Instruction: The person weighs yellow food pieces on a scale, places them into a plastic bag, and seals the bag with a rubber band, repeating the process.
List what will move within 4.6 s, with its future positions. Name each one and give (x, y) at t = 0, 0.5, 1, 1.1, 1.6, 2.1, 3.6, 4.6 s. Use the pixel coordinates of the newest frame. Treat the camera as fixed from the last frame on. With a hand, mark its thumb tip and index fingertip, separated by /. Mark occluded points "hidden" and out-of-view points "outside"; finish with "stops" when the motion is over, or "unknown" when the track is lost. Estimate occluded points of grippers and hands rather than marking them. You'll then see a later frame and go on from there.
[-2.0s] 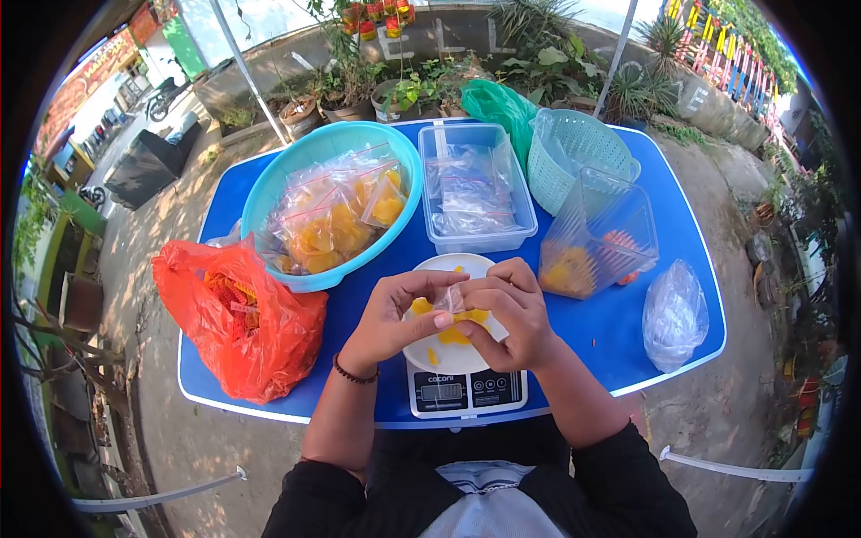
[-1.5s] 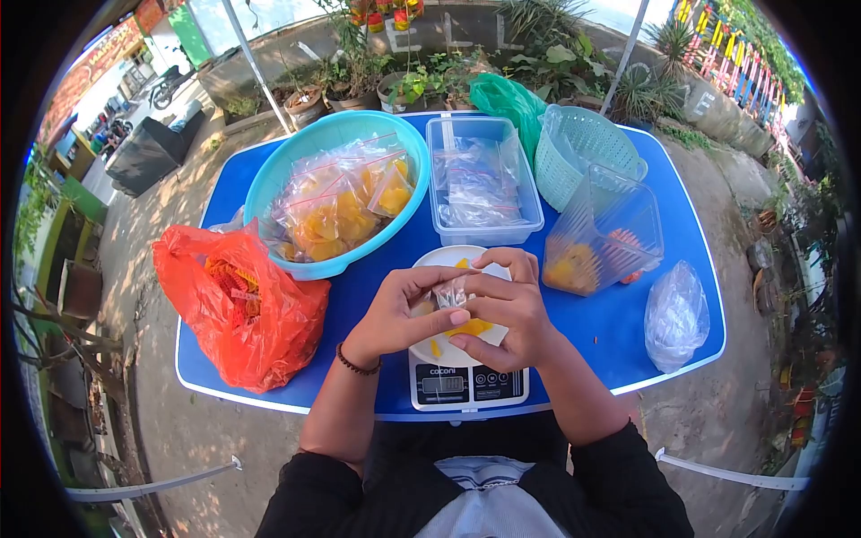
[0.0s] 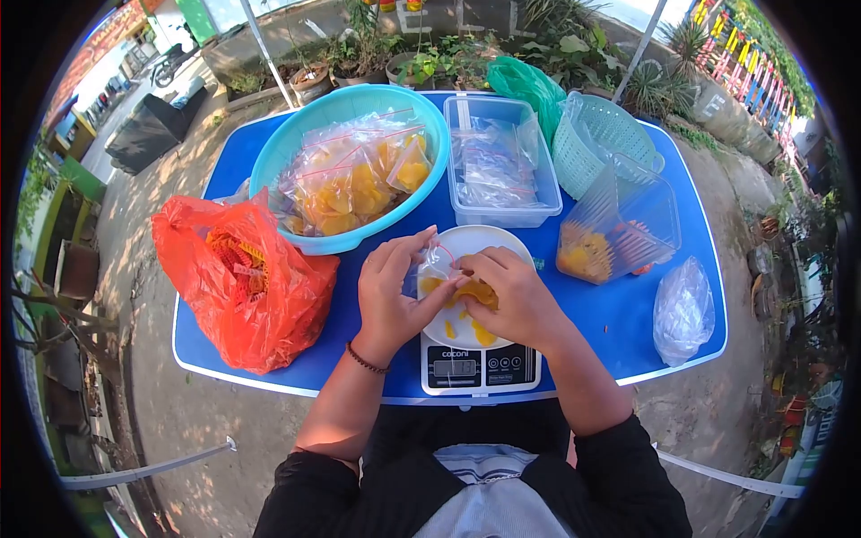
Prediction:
small clear zip bag: (430, 270) (432, 272) (446, 285) (446, 285) (447, 282) (441, 279) (413, 268) (450, 282)
portion of yellow food chips: (471, 296) (480, 289) (477, 288) (477, 288) (475, 290) (476, 299) (476, 299) (494, 272)
left hand: (460, 280)/(432, 229) (453, 279)/(434, 232) (468, 296)/(464, 254) (469, 296)/(464, 253) (469, 294)/(459, 247) (466, 289)/(445, 235) (448, 270)/(415, 224) (469, 288)/(456, 247)
right hand: (468, 298)/(459, 272) (481, 272)/(490, 248) (477, 277)/(488, 262) (476, 276)/(481, 267) (480, 270)/(480, 258) (481, 275)/(482, 250) (485, 316)/(475, 276) (488, 262)/(492, 236)

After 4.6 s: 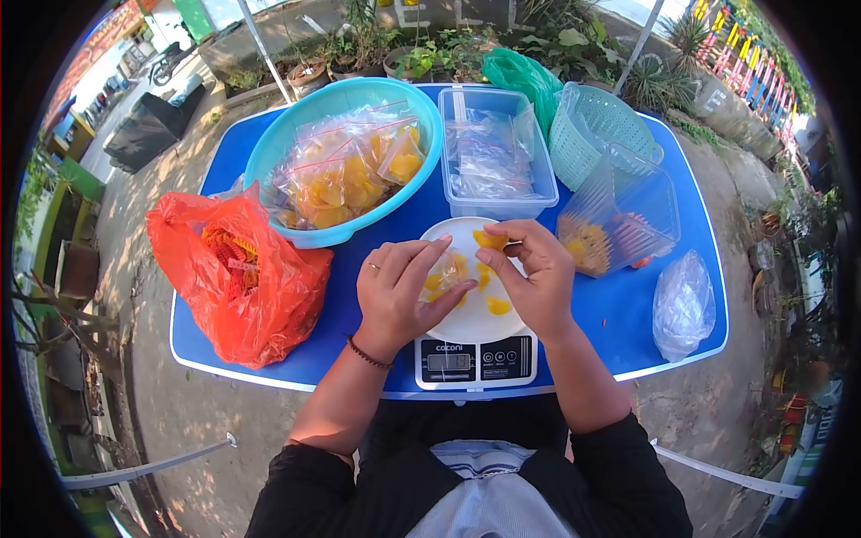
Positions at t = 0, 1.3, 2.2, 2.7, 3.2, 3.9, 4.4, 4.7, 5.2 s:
small clear zip bag: (443, 274) (444, 279) (419, 269) (437, 273) (438, 275) (396, 257) (402, 260) (407, 261) (426, 273)
portion of yellow food chips: (484, 262) (457, 277) (477, 292) (474, 290) (454, 289) (459, 282) (483, 288) (474, 287) (471, 289)
left hand: (463, 281)/(448, 238) (468, 291)/(451, 240) (464, 286)/(426, 222) (466, 289)/(445, 238) (467, 294)/(447, 243) (426, 255)/(388, 216) (439, 261)/(402, 217) (444, 263)/(408, 217) (457, 279)/(431, 231)
right hand: (482, 254)/(485, 227) (476, 266)/(472, 252) (479, 293)/(465, 288) (479, 270)/(468, 265) (466, 266)/(465, 251) (442, 305)/(433, 286) (503, 309)/(482, 278) (483, 296)/(457, 267) (477, 294)/(474, 281)

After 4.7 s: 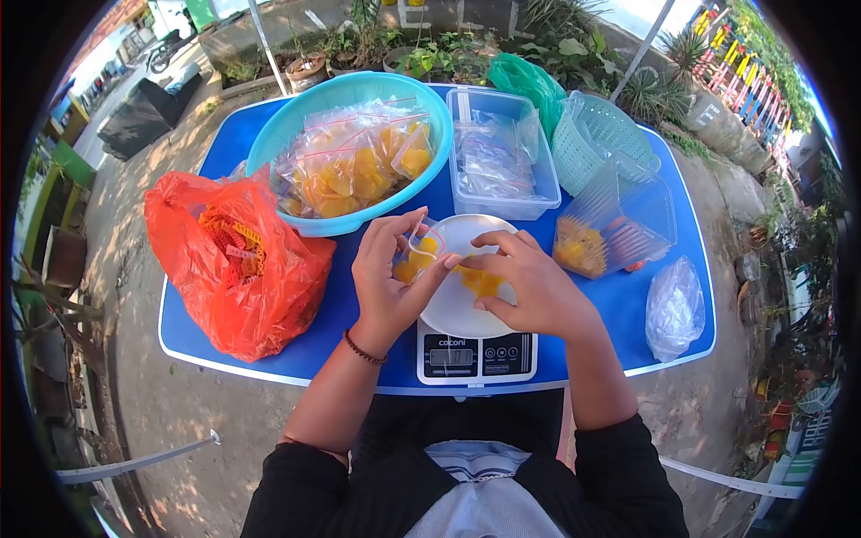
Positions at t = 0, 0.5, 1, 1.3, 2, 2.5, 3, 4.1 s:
small clear zip bag: (418, 253) (437, 266) (438, 266) (441, 265) (445, 273) (398, 259) (437, 272) (444, 267)
portion of yellow food chips: (483, 281) (479, 284) (486, 259) (457, 258) (444, 274) (399, 266) (427, 279) (430, 277)
left hand: (454, 257)/(422, 209) (466, 273)/(445, 224) (469, 275)/(446, 233) (468, 273)/(445, 232) (471, 283)/(458, 237) (353, 227)/(423, 208) (482, 304)/(453, 227) (474, 291)/(453, 226)
right hand: (489, 291)/(466, 261) (482, 289)/(479, 277) (482, 240)/(491, 235) (461, 249)/(472, 240) (466, 261)/(469, 247) (493, 283)/(485, 263) (473, 294)/(477, 276) (484, 251)/(490, 240)

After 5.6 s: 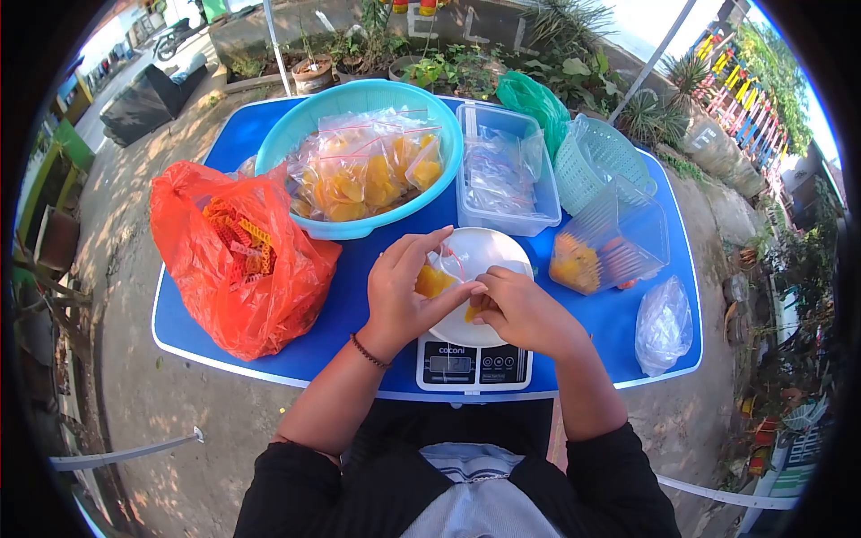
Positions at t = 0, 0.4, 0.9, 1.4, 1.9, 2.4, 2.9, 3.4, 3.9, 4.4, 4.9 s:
small clear zip bag: (439, 274) (441, 276) (448, 280) (437, 272) (439, 274) (442, 276) (444, 278) (446, 272) (480, 273) (469, 284) (467, 291)
portion of yellow food chips: (432, 281) (434, 283) (443, 285) (432, 277) (435, 280) (437, 282) (438, 285) (439, 280) (483, 278) (468, 288) (466, 295)
left hand: (477, 289)/(450, 228) (478, 291)/(452, 231) (477, 294)/(459, 237) (472, 280)/(445, 225) (477, 284)/(451, 230) (479, 289)/(455, 233) (479, 293)/(458, 233) (476, 290)/(454, 231) (455, 270)/(459, 248) (448, 262)/(445, 265) (457, 269)/(451, 272)
right hand: (480, 316)/(476, 298) (483, 308)/(482, 291) (477, 267)/(471, 257) (487, 285)/(480, 274) (503, 318)/(503, 310) (501, 316)/(501, 305) (506, 276)/(503, 272) (485, 252)/(479, 244) (494, 247)/(498, 244) (487, 270)/(491, 268) (485, 283)/(486, 284)

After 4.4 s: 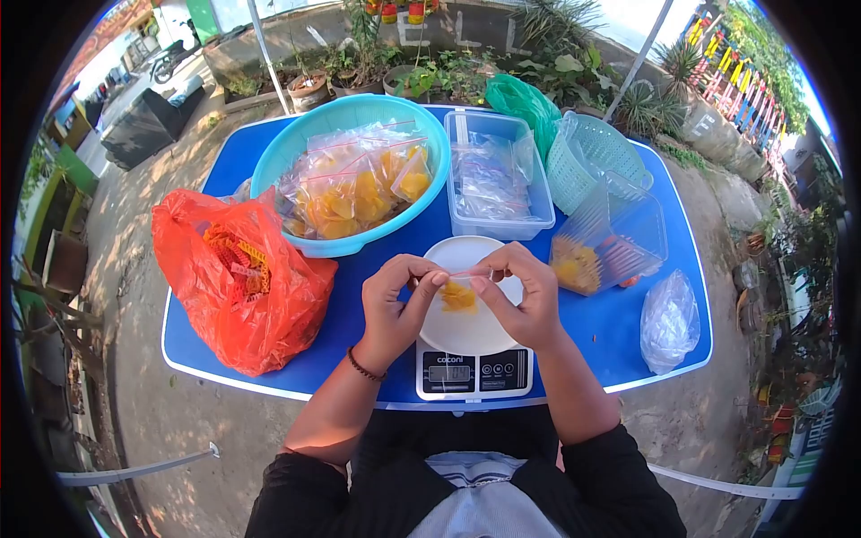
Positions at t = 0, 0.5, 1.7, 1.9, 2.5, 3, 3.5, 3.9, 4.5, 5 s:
small clear zip bag: (459, 293) (456, 302) (404, 207) (367, 199) (364, 182) (366, 190) stops
portion of yellow food chips: (459, 297) (456, 306) (404, 216) (368, 206) (365, 193) stops
tall clear ribbed plastic container: (608, 239) (608, 239) (608, 239) (608, 239) (608, 239) (608, 239) (634, 261) (636, 286) (632, 285) (631, 278)
left hand: (437, 273)/(436, 276) (446, 280)/(442, 283) (406, 253)/(389, 203) (377, 240)/(354, 190) (417, 268)/(366, 187) (563, 296)/(556, 174) (623, 320)/(647, 211) (619, 332)/(657, 244) (610, 325)/(655, 248) (609, 323)/(649, 238)
right hand: (475, 279)/(480, 276) (475, 291)/(477, 292) (423, 232)/(410, 198) (380, 210)/(359, 182) (382, 207)/(360, 175) (615, 185)/(617, 175) (606, 304)/(600, 261) (558, 288)/(537, 253) (547, 282)/(535, 250) (562, 280)/(548, 252)

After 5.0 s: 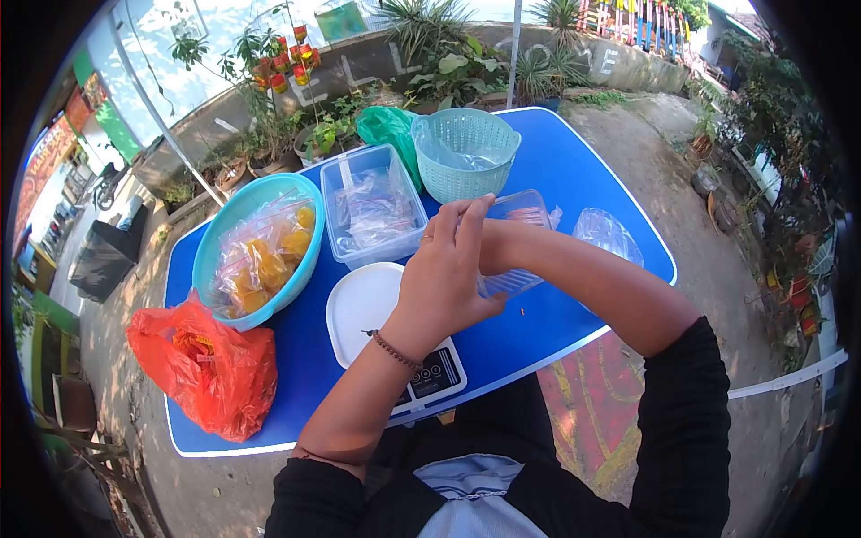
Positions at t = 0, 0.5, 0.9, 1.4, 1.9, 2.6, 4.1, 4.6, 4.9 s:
tall clear ribbed plastic container: (513, 242) (491, 246) (486, 231) stops
handful of yellow food chips: hidden (467, 228) (477, 183) (367, 293) (373, 314) (380, 314) stops
left hand: (498, 294)/(489, 198) (489, 270)/(456, 172) (462, 270)/(423, 175) (323, 305)/(307, 247) (325, 316)/(321, 288) (335, 315)/(335, 292) (329, 313)/(331, 294) stops
right hand: (445, 273)/(422, 254) (481, 231)/(462, 229) (478, 189)/(461, 180) (365, 298)/(351, 293) (365, 311)/(349, 300) (381, 308)/(363, 289) (379, 296)/(370, 280) stops

